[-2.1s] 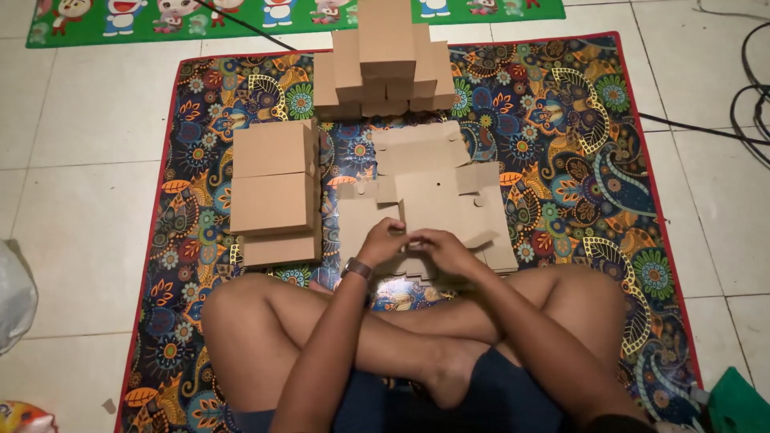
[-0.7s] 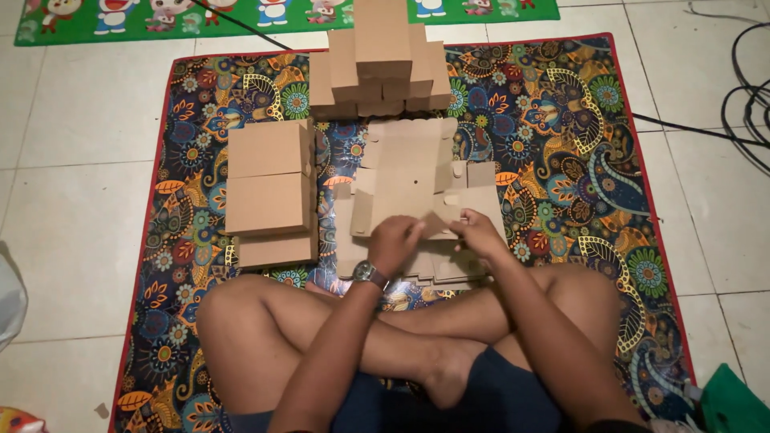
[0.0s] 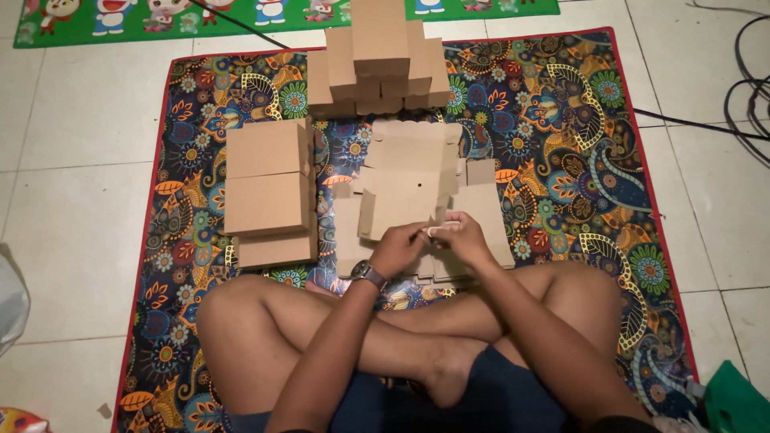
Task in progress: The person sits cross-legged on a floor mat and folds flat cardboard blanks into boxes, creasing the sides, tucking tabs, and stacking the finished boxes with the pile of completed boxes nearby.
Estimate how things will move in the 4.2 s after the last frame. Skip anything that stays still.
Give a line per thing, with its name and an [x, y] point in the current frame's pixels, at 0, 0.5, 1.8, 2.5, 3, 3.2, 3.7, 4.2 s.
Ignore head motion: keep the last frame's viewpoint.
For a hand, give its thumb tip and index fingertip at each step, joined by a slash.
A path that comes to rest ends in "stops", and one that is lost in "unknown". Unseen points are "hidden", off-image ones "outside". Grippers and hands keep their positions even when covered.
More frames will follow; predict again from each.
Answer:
brown cardboard box with scalloped lid: [410, 183] [410, 183] [411, 187] [433, 190] [447, 194] [443, 210] stops
left hand: [423, 239]/[429, 226] [422, 243]/[429, 228] [373, 193]/[355, 196] [438, 246]/[431, 203] [420, 219]/[405, 228] [410, 220]/[403, 229] [404, 232]/[404, 236] [409, 233]/[405, 237]
right hand: [434, 233]/[446, 219] [434, 233]/[445, 223] [448, 223]/[451, 200] [447, 197]/[449, 188] [429, 211]/[431, 206] [418, 224]/[419, 223] [414, 235]/[412, 236] [410, 236]/[412, 235]

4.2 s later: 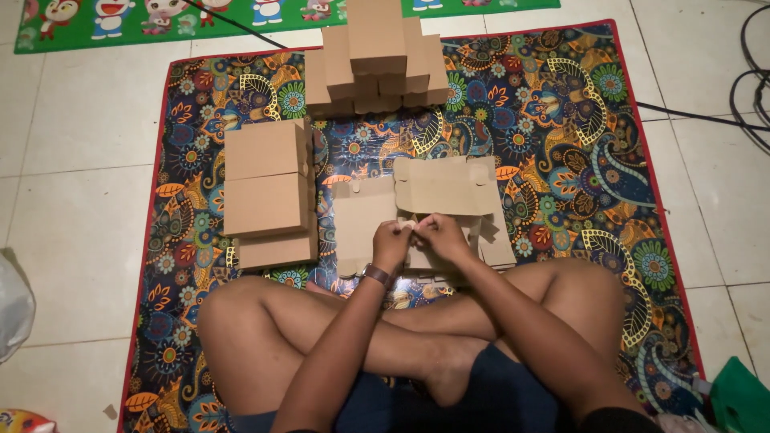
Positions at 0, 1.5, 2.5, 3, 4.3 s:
brown cardboard box with scalloped lid: [443, 210] [439, 209] [417, 194] [404, 205] [397, 205]
left hand: [412, 230]/[408, 234] [420, 224]/[409, 224] [385, 195]/[383, 193] [422, 208]/[406, 210] [424, 225]/[426, 218]
right hand: [413, 233]/[414, 232] [416, 228]/[415, 228] [452, 200]/[465, 191] [431, 220]/[447, 202] [435, 225]/[439, 231]

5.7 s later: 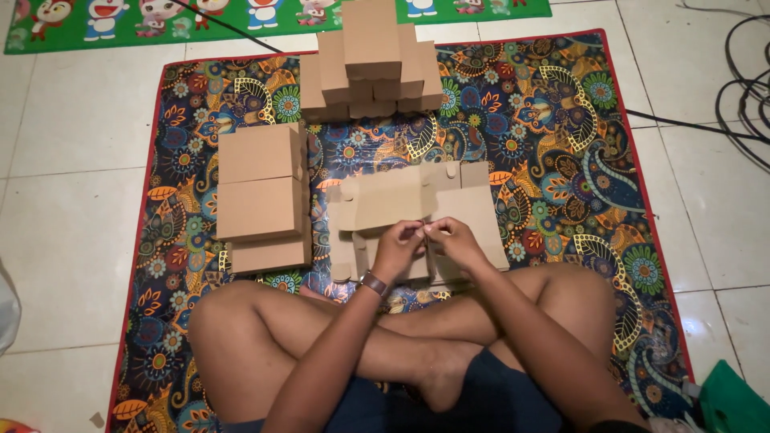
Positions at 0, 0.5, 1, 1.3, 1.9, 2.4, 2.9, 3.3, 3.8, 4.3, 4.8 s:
brown cardboard box with scalloped lid: [387, 214] [405, 213] [401, 216] [418, 228] [429, 229] [430, 223] [430, 223] [428, 223] [428, 223] [427, 221] [422, 228]
left hand: [420, 233]/[420, 225] [406, 222]/[404, 216] [369, 194]/[360, 190] [391, 211]/[396, 200] [415, 214]/[414, 214] [418, 215]/[418, 214] [415, 214]/[415, 214] [422, 216]/[420, 217] [418, 215]/[417, 214] [426, 219]/[423, 217] [437, 229]/[428, 207]
right hand: [426, 229]/[428, 229] [428, 220]/[442, 214] [434, 225]/[460, 205] [425, 220]/[436, 211] [436, 220]/[445, 210] [426, 223]/[424, 225] [422, 225]/[422, 228] [428, 224]/[429, 224] [423, 226]/[425, 227] [432, 225]/[437, 216] [427, 226]/[432, 217]

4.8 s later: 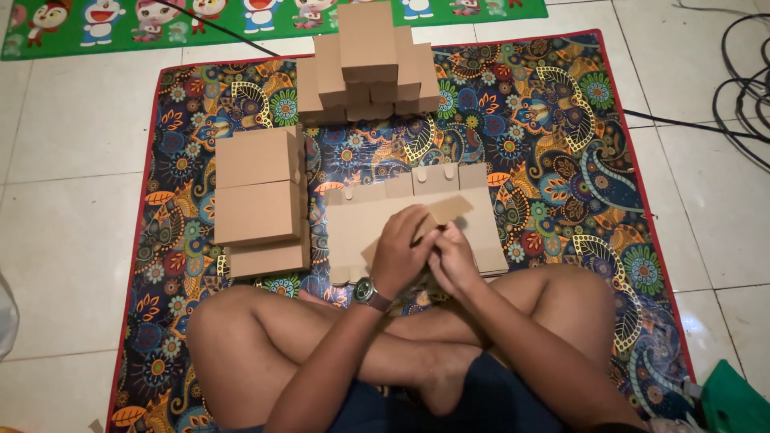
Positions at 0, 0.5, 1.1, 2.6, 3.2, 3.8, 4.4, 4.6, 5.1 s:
brown cardboard box with scalloped lid: [421, 231] [409, 229] [396, 218] [397, 218] [414, 233] [414, 221] [415, 222] [413, 220] [408, 207]
left hand: [436, 232]/[427, 210] [398, 209]/[377, 181] [419, 218]/[407, 228] [434, 234]/[425, 220] [372, 209]/[334, 169] [372, 217]/[370, 189] [372, 219]/[368, 189] [371, 218]/[369, 192] [372, 221]/[371, 200]
right hand: [426, 229]/[430, 219] [452, 209]/[482, 201] [442, 221]/[438, 216] [421, 227]/[440, 206] [457, 227]/[455, 201] [452, 208]/[455, 174] [452, 208]/[459, 172] [452, 208]/[448, 175] [449, 209]/[440, 192]

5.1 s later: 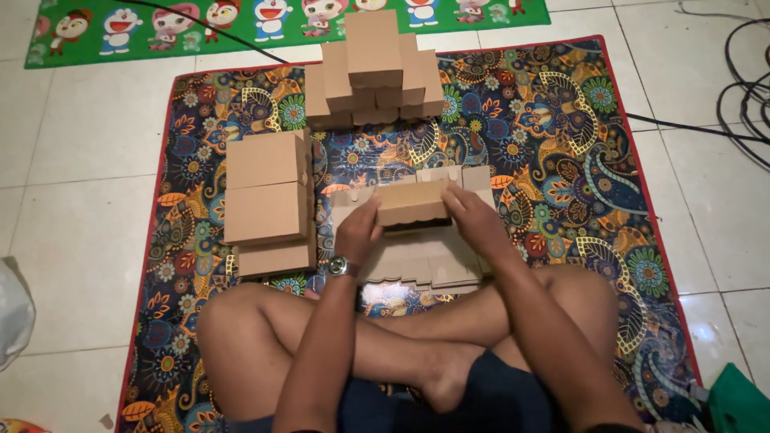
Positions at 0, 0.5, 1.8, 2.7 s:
brown cardboard box with scalloped lid: [413, 207] [408, 207] [408, 211] [245, 175]
left hand: [378, 221]/[377, 200] [373, 231]/[378, 216] [387, 217]/[373, 210] [208, 183]/[209, 182]
right hand: [454, 209]/[445, 192] [435, 213]/[440, 203] [439, 230]/[448, 217] [459, 216]/[470, 198]

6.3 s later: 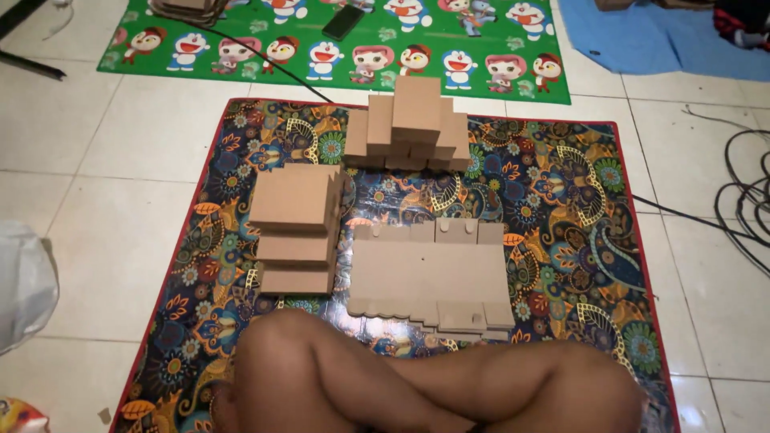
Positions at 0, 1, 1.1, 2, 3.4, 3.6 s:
flat brown cardboard blank: [427, 274] [427, 274] [427, 274] [450, 261] [522, 279] [458, 264]
left hand: [205, 398]/[208, 396] [430, 264]/[428, 248] [429, 270]/[429, 254] [429, 266]/[429, 249] [416, 256]/[404, 270] [432, 276]/[419, 282]
right hand: [679, 397]/[689, 386] [453, 319]/[449, 298] [456, 315]/[450, 301] [454, 281]/[457, 280] [499, 271]/[500, 268] [415, 304]/[414, 289]

